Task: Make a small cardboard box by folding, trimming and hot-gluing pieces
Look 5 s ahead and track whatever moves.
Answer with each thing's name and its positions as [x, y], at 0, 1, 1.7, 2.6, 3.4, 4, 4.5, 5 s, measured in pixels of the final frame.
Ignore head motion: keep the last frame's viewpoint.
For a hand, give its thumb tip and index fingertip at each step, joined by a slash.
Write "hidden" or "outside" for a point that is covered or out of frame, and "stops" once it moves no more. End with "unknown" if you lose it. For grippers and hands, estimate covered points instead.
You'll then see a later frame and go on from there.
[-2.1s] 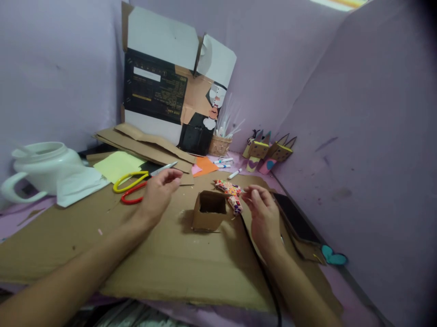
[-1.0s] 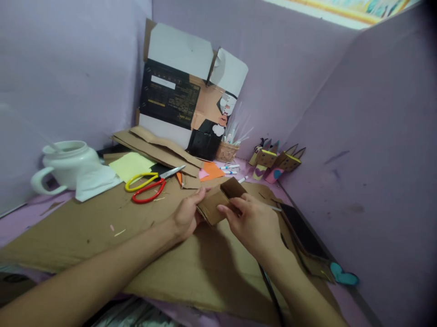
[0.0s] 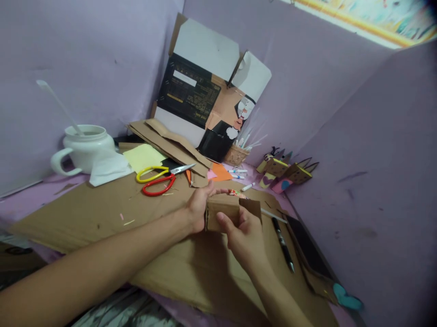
small brown cardboard box: [229, 213] [229, 216] [230, 219] [234, 197] [226, 203] [227, 207] stops
left hand: [214, 182]/[229, 192] [212, 181]/[227, 191] [212, 181]/[229, 191] [204, 169]/[215, 174] [224, 173]/[230, 183] [223, 177]/[225, 189] [216, 181]/[223, 190] [215, 183]/[223, 191]
right hand: [220, 212]/[219, 208] [219, 216]/[220, 222] [219, 219]/[221, 224] [237, 193]/[238, 189] [235, 207]/[233, 195] [225, 214]/[222, 196] stops

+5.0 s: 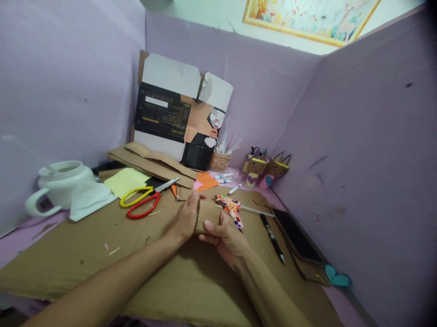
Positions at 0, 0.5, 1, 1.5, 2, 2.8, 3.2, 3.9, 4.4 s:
small brown cardboard box: [208, 217] [215, 203] [220, 201] [210, 217] [213, 219] [214, 226] [214, 227] [212, 226] [197, 204]
left hand: [195, 194]/[205, 200] [203, 189]/[205, 184] [212, 215]/[205, 181] [212, 227]/[214, 209] [210, 231]/[203, 198] [212, 229]/[207, 202] [212, 214]/[211, 206] [206, 217]/[213, 214] [193, 201]/[191, 204]
right hand: [202, 223]/[203, 206] [215, 207]/[217, 191] [214, 214]/[210, 201] [209, 235]/[205, 221] [230, 227]/[228, 214] [217, 240]/[217, 207] [218, 234]/[224, 204] [222, 234]/[230, 205] [233, 208]/[239, 215]

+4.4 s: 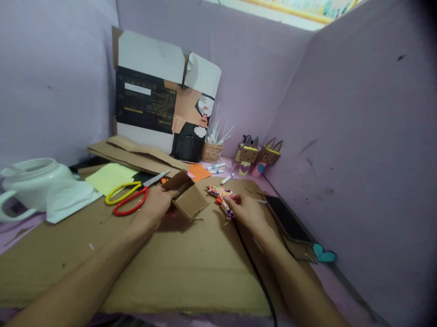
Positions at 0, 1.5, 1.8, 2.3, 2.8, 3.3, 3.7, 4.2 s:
small brown cardboard box: [186, 196] [184, 200] [185, 201] [184, 200] [185, 199] [184, 200] [187, 212] [190, 216]
floral-patterned hot glue gun: [223, 198] [214, 227] [213, 229] [215, 226] [217, 225] [222, 219] [218, 197] [210, 201]
left hand: [182, 194]/[180, 197] [168, 194]/[173, 198] [169, 194]/[175, 197] [169, 193]/[174, 197] [169, 193]/[174, 196] [169, 192]/[175, 197] [174, 202]/[179, 206] [180, 205]/[188, 208]
right hand: [224, 197]/[231, 204] [212, 243]/[210, 233] [210, 245]/[208, 238] [210, 241]/[210, 239] [212, 237]/[212, 234] [219, 233]/[220, 234] [216, 203]/[217, 206] [209, 211]/[203, 204]

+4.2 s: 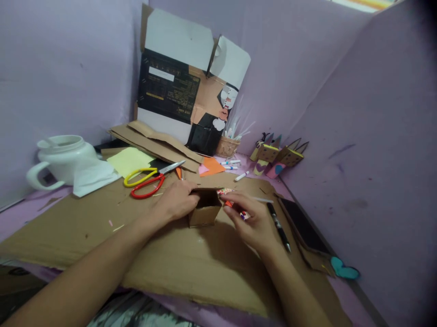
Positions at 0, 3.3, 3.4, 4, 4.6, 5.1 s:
small brown cardboard box: [204, 208] [185, 181] [186, 184] [193, 190] stops
floral-patterned hot glue gun: [228, 195] [233, 211] [230, 217] [214, 223] [227, 216] [231, 214]
left hand: [196, 196]/[203, 199] [172, 172]/[177, 181] [174, 174]/[179, 183] [180, 180]/[186, 187] [178, 180]/[182, 189] [177, 180]/[180, 189]
right hand: [227, 205]/[220, 198] [221, 228]/[216, 213] [218, 235]/[213, 223] [206, 242]/[204, 235] [217, 231]/[215, 228] [220, 229]/[218, 228]

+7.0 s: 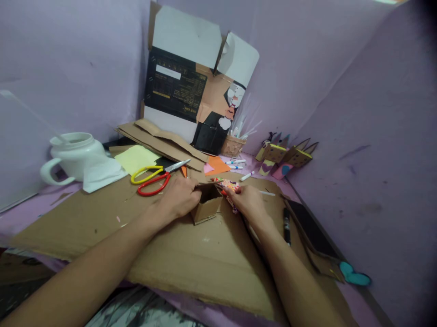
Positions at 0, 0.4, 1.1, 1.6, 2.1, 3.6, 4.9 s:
left hand: [196, 190]/[198, 197] [205, 193]/[206, 192] [196, 199]/[199, 194] [201, 205]/[208, 200] [207, 205]/[202, 211] [206, 206]/[199, 212] [205, 200]/[211, 177]
right hand: [226, 187]/[234, 201] [236, 195]/[236, 200] [218, 207]/[216, 198] [216, 210]/[211, 211] [215, 208]/[211, 208] [220, 208]/[219, 212] [220, 200]/[220, 183]

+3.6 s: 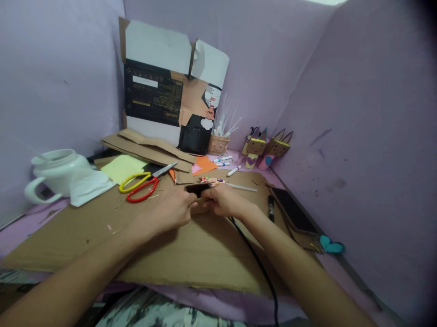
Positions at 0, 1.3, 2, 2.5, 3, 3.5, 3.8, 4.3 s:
small brown cardboard box: [199, 197] [197, 198] [198, 199] [204, 201] [205, 207] [210, 228] [206, 237] [203, 194]
left hand: [193, 204]/[188, 211] [191, 198]/[195, 176] [188, 200]/[198, 187] [191, 202]/[199, 187] [197, 192]/[201, 187] [196, 210]/[201, 212] [191, 219]/[191, 221] [192, 195]/[193, 194]
right hand: [207, 204]/[207, 208] [204, 196]/[203, 180] [207, 199]/[202, 191] [203, 205]/[203, 186] [216, 183]/[205, 186] [216, 215]/[212, 212] [211, 220]/[206, 221] [234, 188]/[220, 176]

